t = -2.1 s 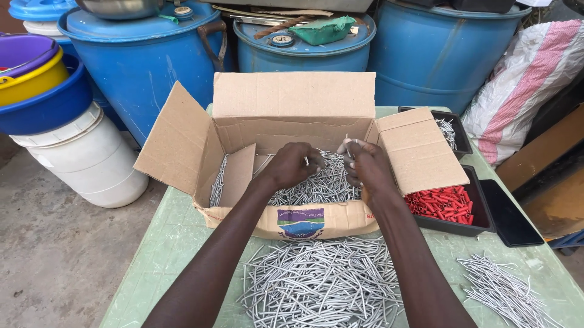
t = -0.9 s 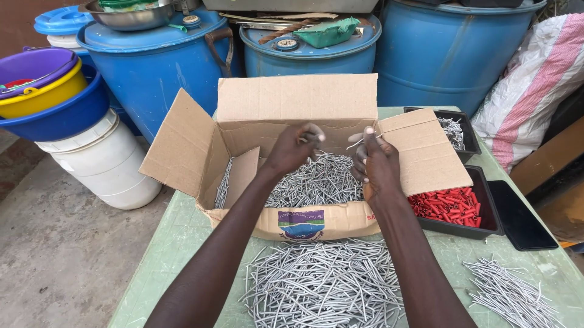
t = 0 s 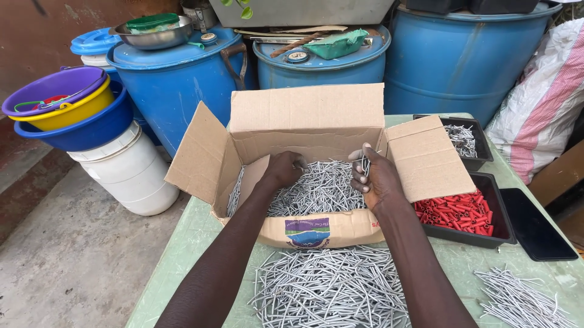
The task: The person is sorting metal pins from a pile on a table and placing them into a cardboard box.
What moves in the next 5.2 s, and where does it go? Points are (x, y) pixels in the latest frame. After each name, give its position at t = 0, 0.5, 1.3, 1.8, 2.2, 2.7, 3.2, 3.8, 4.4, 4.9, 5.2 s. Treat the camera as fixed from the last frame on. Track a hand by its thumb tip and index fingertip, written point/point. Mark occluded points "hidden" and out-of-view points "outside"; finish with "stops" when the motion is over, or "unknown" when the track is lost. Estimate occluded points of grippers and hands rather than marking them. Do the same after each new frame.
bunch of bent metal pins: (365, 164) (364, 169) (362, 168) (352, 166) (359, 155) (353, 174) (344, 168) stops
left hand: (299, 169)/(307, 166) (296, 168)/(308, 170) (308, 157)/(314, 150) (337, 166)/(337, 147) (335, 157)/(327, 145) (299, 169)/(301, 161) (331, 154)/(339, 152) (286, 173)/(292, 169) (279, 166)/(283, 167) (280, 171)/(283, 169) (280, 172)/(282, 170)
right hand: (366, 146)/(351, 156) (363, 146)/(355, 161) (360, 149)/(346, 155) (346, 154)/(339, 160) (356, 147)/(347, 154) (346, 155)/(339, 161) (335, 154)/(330, 167) (334, 159)/(328, 165) stops

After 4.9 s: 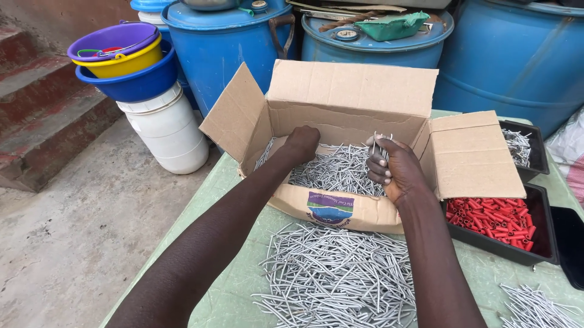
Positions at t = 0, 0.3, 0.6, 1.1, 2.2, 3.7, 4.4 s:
bunch of bent metal pins: (381, 148) (381, 149) (381, 150) (381, 149) (399, 143) (380, 137) (386, 150)
left hand: (311, 146)/(314, 144) (310, 147)/(312, 146) (312, 148)/(313, 149) (316, 158)/(315, 148) (352, 140)/(355, 136) (367, 124)/(370, 117) (316, 144)/(320, 136)
right hand: (374, 138)/(365, 141) (374, 139)/(365, 141) (375, 140)/(366, 142) (377, 140)/(368, 143) (404, 126)/(390, 134) (364, 132)/(363, 135) (381, 129)/(377, 147)

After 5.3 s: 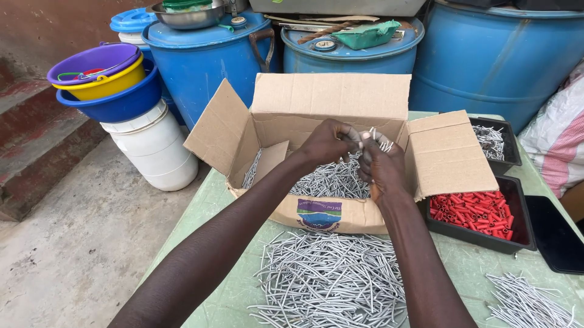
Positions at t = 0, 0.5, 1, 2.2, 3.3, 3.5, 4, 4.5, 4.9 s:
bunch of bent metal pins: (380, 144) (387, 153) (385, 160) (371, 158) (377, 157) (373, 158) (356, 152) (372, 151) (369, 156)
left hand: (355, 147)/(363, 142) (362, 187)/(370, 184) (335, 156)/(340, 160) (335, 182)/(345, 177) (348, 192)/(348, 185) (342, 170)/(349, 167) (341, 139)/(347, 134) (322, 157)/(331, 150) (313, 175)/(318, 169)
right hand: (364, 136)/(359, 144) (398, 134)/(385, 140) (401, 141)/(389, 146) (368, 138)/(364, 152) (374, 139)/(367, 149) (372, 139)/(361, 146) (344, 145)/(337, 150) (367, 140)/(356, 143) (365, 139)/(357, 153)

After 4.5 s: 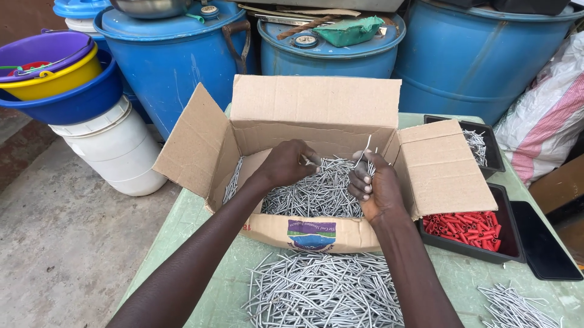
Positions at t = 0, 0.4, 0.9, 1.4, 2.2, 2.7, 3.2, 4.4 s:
bunch of bent metal pins: (369, 165) (366, 170) (359, 174) (346, 170) (361, 173) (344, 164) (341, 169) (548, 317)
bent metal pin: hidden hidden hidden hidden (328, 159) (334, 143) (332, 147) hidden
left hand: (314, 170)/(323, 162) (303, 187)/(308, 180) (313, 167)/(323, 166) (327, 160)/(335, 156) (314, 166)/(322, 159) (323, 154)/(329, 147) (327, 151)/(330, 147) (456, 325)/(468, 294)
right hand: (363, 153)/(351, 157) (361, 152)/(353, 167) (352, 160)/(339, 159) (333, 167)/(329, 176) (356, 159)/(347, 161) (325, 172)/(321, 165) (332, 165)/(325, 180) (557, 327)/(543, 309)

